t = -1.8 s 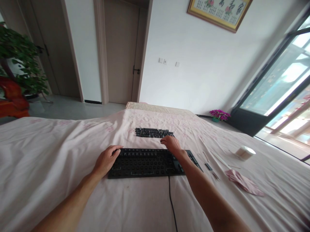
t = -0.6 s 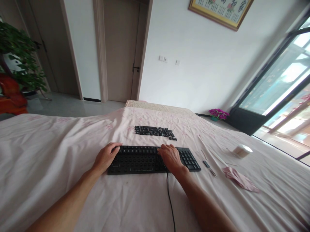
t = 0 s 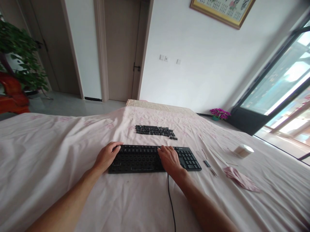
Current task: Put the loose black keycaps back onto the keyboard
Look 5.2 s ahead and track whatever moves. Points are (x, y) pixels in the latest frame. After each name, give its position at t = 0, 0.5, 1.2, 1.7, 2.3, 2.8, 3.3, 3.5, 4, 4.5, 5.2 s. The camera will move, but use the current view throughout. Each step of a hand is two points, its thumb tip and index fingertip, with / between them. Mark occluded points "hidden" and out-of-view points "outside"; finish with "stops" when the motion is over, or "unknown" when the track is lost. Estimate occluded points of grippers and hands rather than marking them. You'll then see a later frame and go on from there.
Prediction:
black keycap: (171, 137) (171, 137) (171, 137) (169, 139) (167, 140) (165, 149) (163, 151) hidden hidden hidden hidden
right hand: (162, 154)/(159, 154) (163, 156)/(159, 154) (175, 136)/(173, 138) (170, 139)/(169, 139) (167, 140)/(166, 140) (165, 150)/(163, 149) (164, 151)/(162, 151) (163, 151)/(163, 153) (164, 151)/(164, 156) (169, 159)/(161, 152) (180, 139)/(179, 138)

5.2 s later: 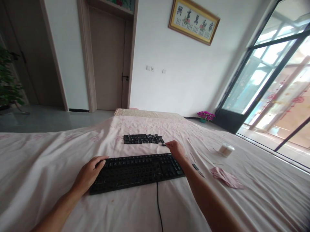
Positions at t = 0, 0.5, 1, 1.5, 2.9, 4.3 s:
wide black keycap: (164, 144) (163, 144) (157, 143) (155, 150) (156, 159) hidden
right hand: (168, 145)/(166, 144) (164, 145)/(164, 144) (158, 147)/(157, 145) (157, 151)/(156, 150) (157, 160)/(156, 159) (164, 166)/(155, 161)

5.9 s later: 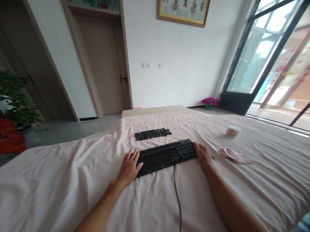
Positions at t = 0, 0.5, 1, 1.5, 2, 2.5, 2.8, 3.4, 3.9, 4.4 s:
black keycap: hidden hidden hidden hidden (136, 138) (135, 143) (134, 144) (133, 144) (134, 151) hidden
left hand: (141, 163)/(140, 152) (146, 160)/(145, 149) (118, 156)/(119, 152) (116, 155)/(119, 151) stops

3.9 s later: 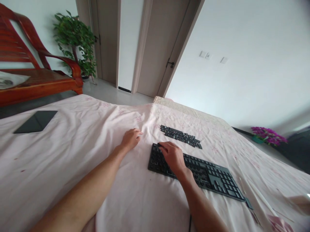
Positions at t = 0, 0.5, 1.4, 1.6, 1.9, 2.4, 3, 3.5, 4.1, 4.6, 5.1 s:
black keycap: hidden hidden hidden hidden hidden hidden hidden hidden (163, 135) (163, 138) (162, 153)
right hand: (161, 147)/(159, 143) (157, 154)/(154, 152) (156, 154)/(153, 153) (156, 155)/(153, 153) (156, 155)/(154, 153) (157, 155)/(154, 154) (163, 152)/(156, 150) (170, 133)/(168, 134) (165, 135)/(163, 136) (163, 138)/(161, 137) (163, 154)/(161, 151)

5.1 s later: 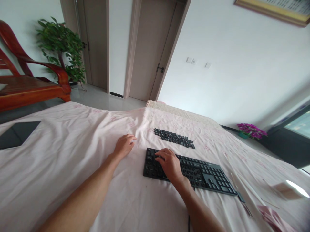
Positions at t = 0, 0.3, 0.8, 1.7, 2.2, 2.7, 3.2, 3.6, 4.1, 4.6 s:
right hand: (158, 157)/(155, 155) (156, 159)/(153, 157) (155, 159)/(153, 159) (158, 162)/(153, 160) (162, 156)/(155, 154) (165, 137)/(164, 139) stops

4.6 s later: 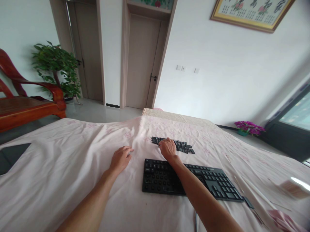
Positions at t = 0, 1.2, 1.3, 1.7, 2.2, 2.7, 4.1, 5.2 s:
black keycap: (159, 146) (155, 152) (156, 154) (159, 163) (159, 171) hidden hidden hidden
left hand: (130, 155)/(134, 150) (130, 155)/(134, 151) (130, 155)/(134, 151) (133, 162)/(136, 155) (138, 174)/(144, 167) (138, 174)/(144, 168) (144, 177)/(150, 166) (145, 170)/(148, 161)
right hand: (161, 145)/(160, 146) (156, 153)/(154, 151) (157, 155)/(155, 153) (161, 164)/(158, 162) (161, 173)/(158, 170) (159, 173)/(156, 172) (169, 175)/(160, 166) (171, 153)/(168, 150)

